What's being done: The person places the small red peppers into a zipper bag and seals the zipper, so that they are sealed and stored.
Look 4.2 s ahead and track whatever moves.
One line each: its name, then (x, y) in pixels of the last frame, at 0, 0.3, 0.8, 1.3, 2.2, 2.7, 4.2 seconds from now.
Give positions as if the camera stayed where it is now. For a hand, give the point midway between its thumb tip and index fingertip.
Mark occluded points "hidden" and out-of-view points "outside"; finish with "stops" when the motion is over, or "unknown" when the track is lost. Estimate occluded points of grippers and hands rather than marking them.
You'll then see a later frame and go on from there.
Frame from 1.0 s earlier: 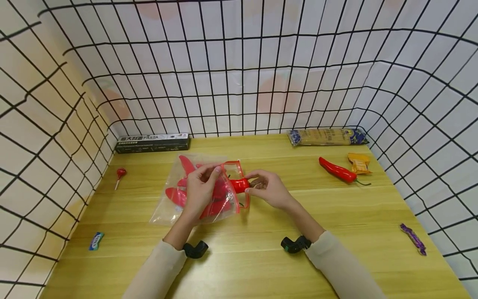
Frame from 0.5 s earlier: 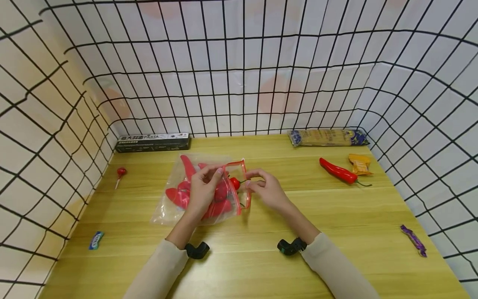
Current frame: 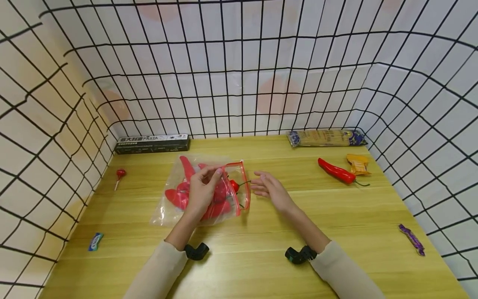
small red pepper: (338, 172) (338, 172) (338, 172) (334, 172) (330, 172) (269, 174) (226, 175)
right hand: (260, 173) (251, 173) (260, 171) (318, 166) (336, 173) (286, 173) (259, 171)

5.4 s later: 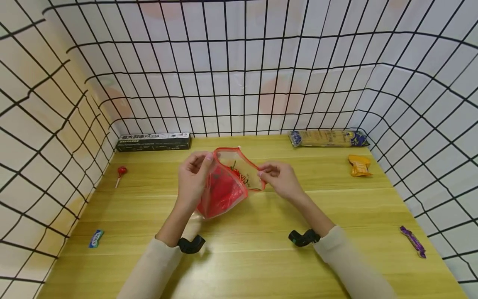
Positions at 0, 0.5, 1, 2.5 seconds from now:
clear zipper bag with red seal: (223, 184) (249, 174) (253, 173) (241, 163)
left hand: (216, 157) (236, 147) (219, 137) (200, 129)
right hand: (261, 171) (268, 125) (259, 128) (280, 137)

